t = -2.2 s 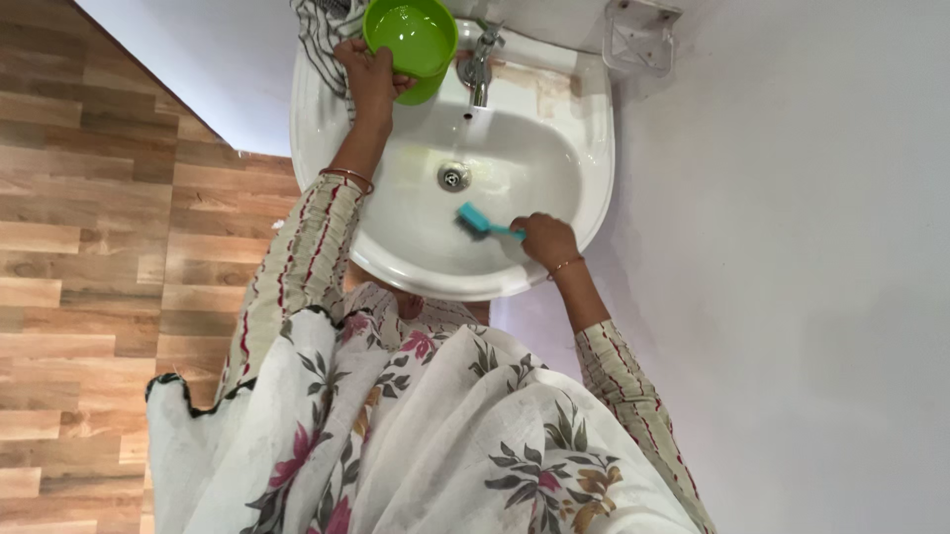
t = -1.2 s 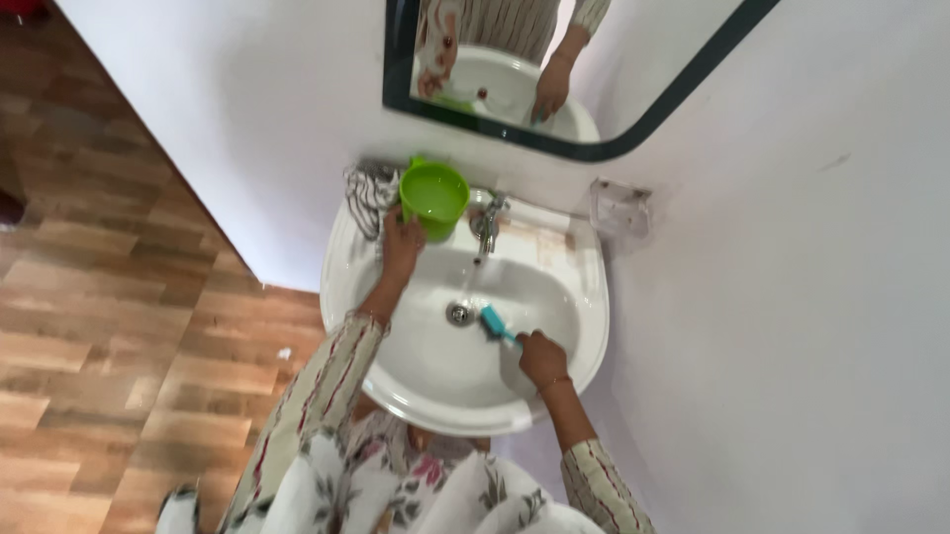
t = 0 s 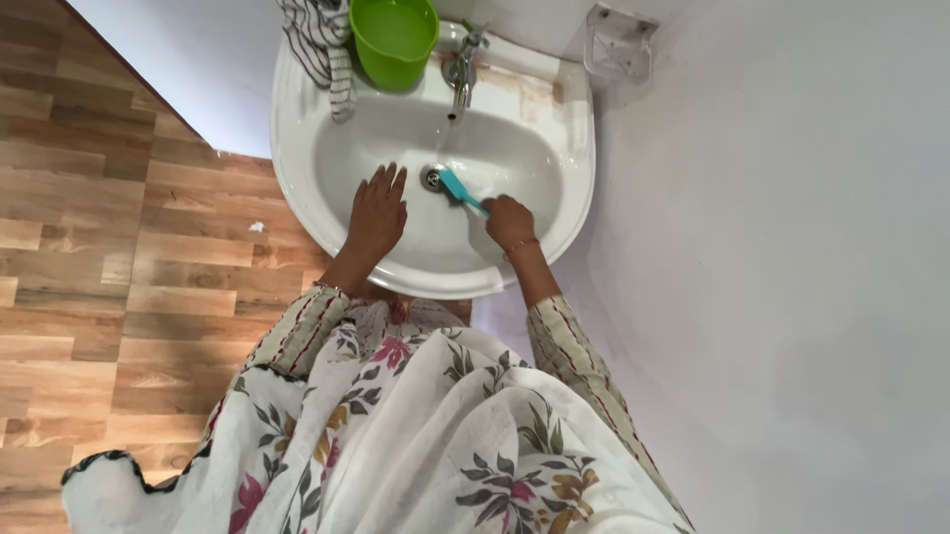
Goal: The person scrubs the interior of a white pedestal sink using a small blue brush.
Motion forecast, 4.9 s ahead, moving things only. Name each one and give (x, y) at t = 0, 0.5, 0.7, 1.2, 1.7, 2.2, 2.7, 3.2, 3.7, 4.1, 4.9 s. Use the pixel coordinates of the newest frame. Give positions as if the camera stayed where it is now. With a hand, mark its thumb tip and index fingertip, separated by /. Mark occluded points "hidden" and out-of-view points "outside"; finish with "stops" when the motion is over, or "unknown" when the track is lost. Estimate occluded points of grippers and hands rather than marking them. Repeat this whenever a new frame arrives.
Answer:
small blue scrub brush: (463, 194) (449, 198) (476, 214) (473, 206) (481, 191) (493, 208) (467, 195) (437, 192) (419, 207) (402, 194) (460, 212)
left hand: (402, 206)/(402, 171) (406, 216)/(402, 178) (407, 215)/(400, 177) (407, 216)/(402, 178) (406, 214)/(396, 179) (415, 226)/(412, 186) (417, 225)/(411, 186) (412, 223)/(407, 186) (402, 219)/(392, 181) (404, 218)/(393, 181) (422, 217)/(417, 182)
right hand: (497, 216)/(483, 208) (481, 223)/(469, 214) (505, 234)/(492, 225) (502, 232)/(490, 220) (507, 221)/(496, 207) (516, 237)/(506, 225) (497, 227)/(489, 211) (464, 225)/(458, 210) (452, 234)/(443, 216) (434, 230)/(427, 211) (488, 244)/(477, 228)

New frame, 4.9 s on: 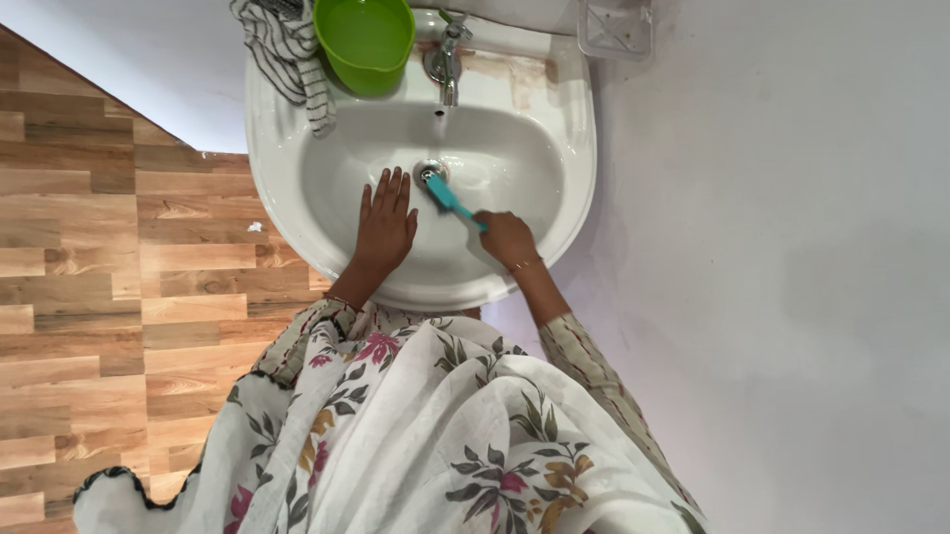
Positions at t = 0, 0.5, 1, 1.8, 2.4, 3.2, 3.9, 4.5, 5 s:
small blue scrub brush: (453, 203) (502, 165) (526, 108) (501, 75) (508, 85) (507, 111) (541, 104) (567, 100) (563, 103)
left hand: (414, 213)/(405, 177) (424, 216)/(418, 178) (457, 167)/(454, 123) (472, 111)/(472, 64) (457, 119)/(457, 71) (454, 128)/(455, 81) (461, 130)/(463, 84) (460, 135)/(465, 91) (459, 142)/(461, 100)
right hand: (484, 233)/(471, 218) (523, 210)/(520, 189) (536, 155)/(537, 133) (519, 123)/(516, 105) (514, 137)/(514, 113) (519, 155)/(521, 132) (543, 154)/(548, 134) (570, 151)/(574, 129) (568, 158)/(571, 135)

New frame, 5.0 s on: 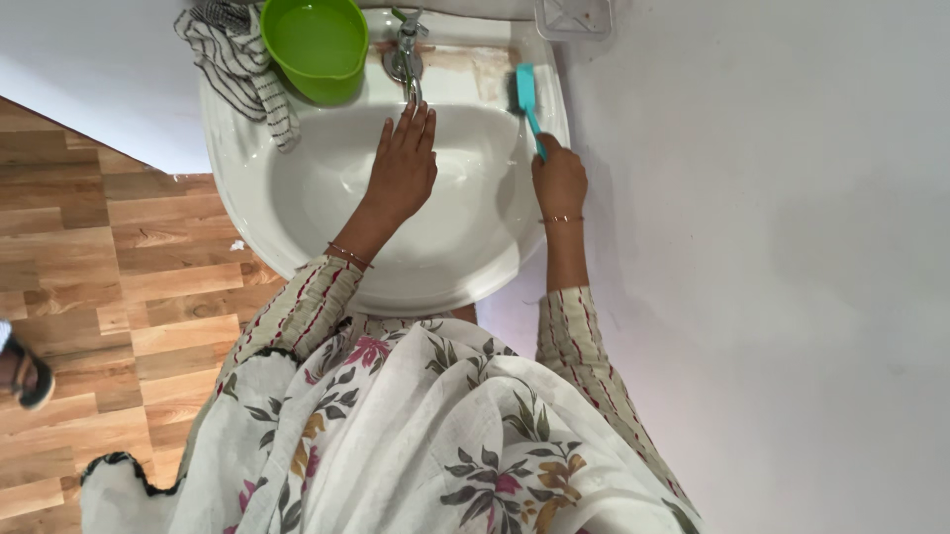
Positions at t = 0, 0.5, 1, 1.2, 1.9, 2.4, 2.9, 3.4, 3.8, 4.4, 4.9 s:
small blue scrub brush: (530, 108) (471, 115) (461, 92) (444, 114) (448, 101) (414, 144) (425, 141) (461, 140) (422, 184) (472, 190) (453, 201)
left hand: (431, 156)/(429, 114) (418, 152)/(416, 107) (416, 156)/(413, 114) (416, 156)/(412, 115) (408, 157)/(403, 116) (398, 159)/(391, 110) (392, 166)/(383, 117) (393, 168)/(387, 123) (395, 173)/(386, 129) (403, 205)/(398, 162) (406, 231)/(403, 194)
right hand: (541, 161)/(542, 139) (486, 161)/(485, 136) (478, 141)/(475, 119) (467, 160)/(463, 136) (469, 152)/(467, 129) (439, 199)/(434, 173) (471, 193)/(453, 171) (510, 178)/(490, 160) (444, 206)/(435, 193) (487, 220)/(478, 206) (476, 229)/(466, 217)

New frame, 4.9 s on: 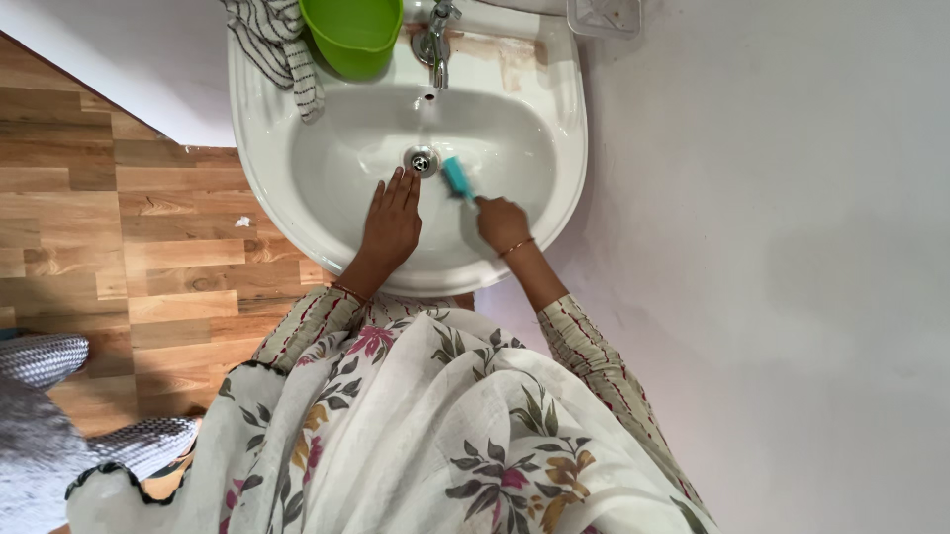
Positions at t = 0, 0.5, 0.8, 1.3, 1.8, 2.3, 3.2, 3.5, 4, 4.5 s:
small blue scrub brush: (463, 188) (436, 219) (441, 204) (430, 213) (425, 216) (421, 210) (421, 211) (399, 172) (437, 205) (431, 179)
left hand: (414, 214)/(414, 176) (407, 211)/(406, 172) (406, 209)/(402, 171) (401, 207)/(391, 167) (399, 206)/(390, 166) (400, 208)/(389, 169) (389, 209)/(379, 171) stops
right hand: (483, 218)/(474, 205) (475, 235)/(459, 219) (475, 226)/(461, 210) (470, 231)/(453, 217) (467, 237)/(448, 220) (452, 232)/(439, 217) (460, 239)/(442, 220) (430, 207)/(417, 188) (470, 235)/(457, 217) (464, 200)/(450, 189)

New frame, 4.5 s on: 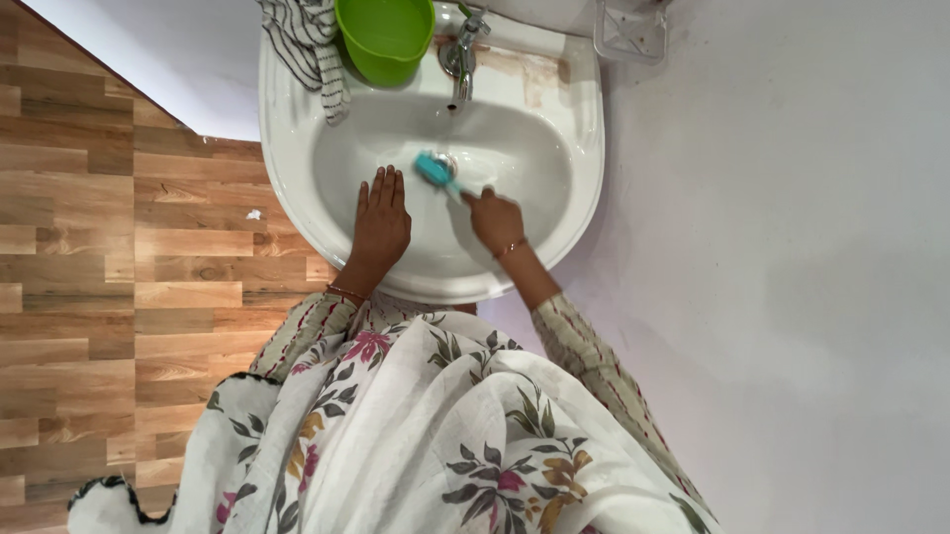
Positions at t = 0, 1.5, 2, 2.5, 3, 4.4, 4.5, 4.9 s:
small blue scrub brush: (445, 181) (493, 192) (488, 198) (474, 214) (460, 224) (432, 230) stops
right hand: (477, 204)/(463, 192) (502, 221)/(502, 208) (503, 230)/(500, 211) (493, 242)/(488, 225) (486, 247)/(482, 243) (458, 252)/(462, 249) stops

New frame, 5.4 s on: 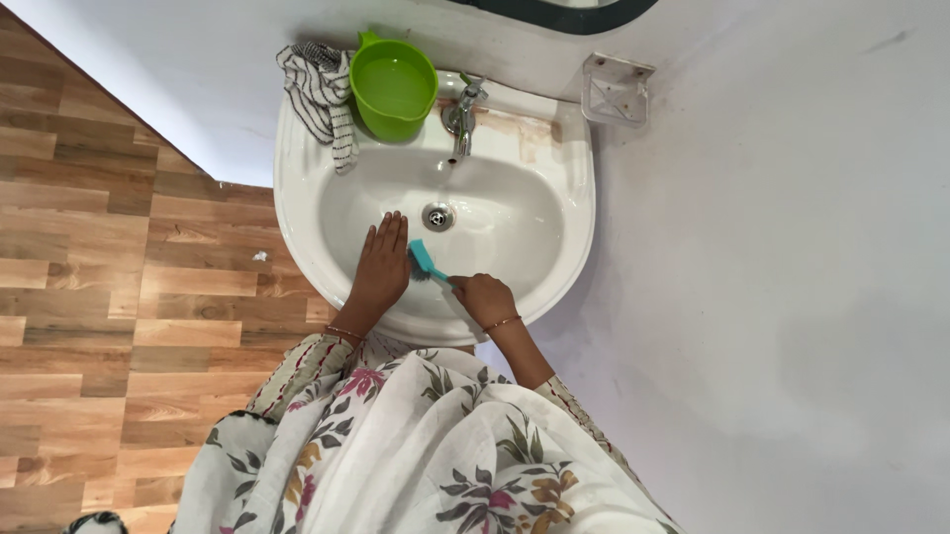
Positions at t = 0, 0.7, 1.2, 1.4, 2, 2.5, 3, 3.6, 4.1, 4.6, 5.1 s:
small blue scrub brush: (432, 268) (409, 249) (409, 252) (425, 273) (428, 249) (435, 241) (469, 217) (486, 251) (437, 256) (467, 232) (479, 223)
left hand: (405, 257)/(402, 219) (404, 252)/(403, 219) (405, 253)/(401, 219) (405, 251)/(401, 217) (413, 254)/(411, 219) (408, 252)/(406, 217) (407, 238)/(404, 203) stops
right hand: (457, 293)/(452, 284) (427, 266)/(423, 255) (425, 269)/(421, 257) (454, 294)/(448, 284) (446, 271)/(444, 260) (454, 267)/(452, 255) (482, 248)/(480, 238) (507, 281)/(496, 264) (472, 288)/(461, 268) (490, 262)/(479, 243) (492, 257)/(484, 237)

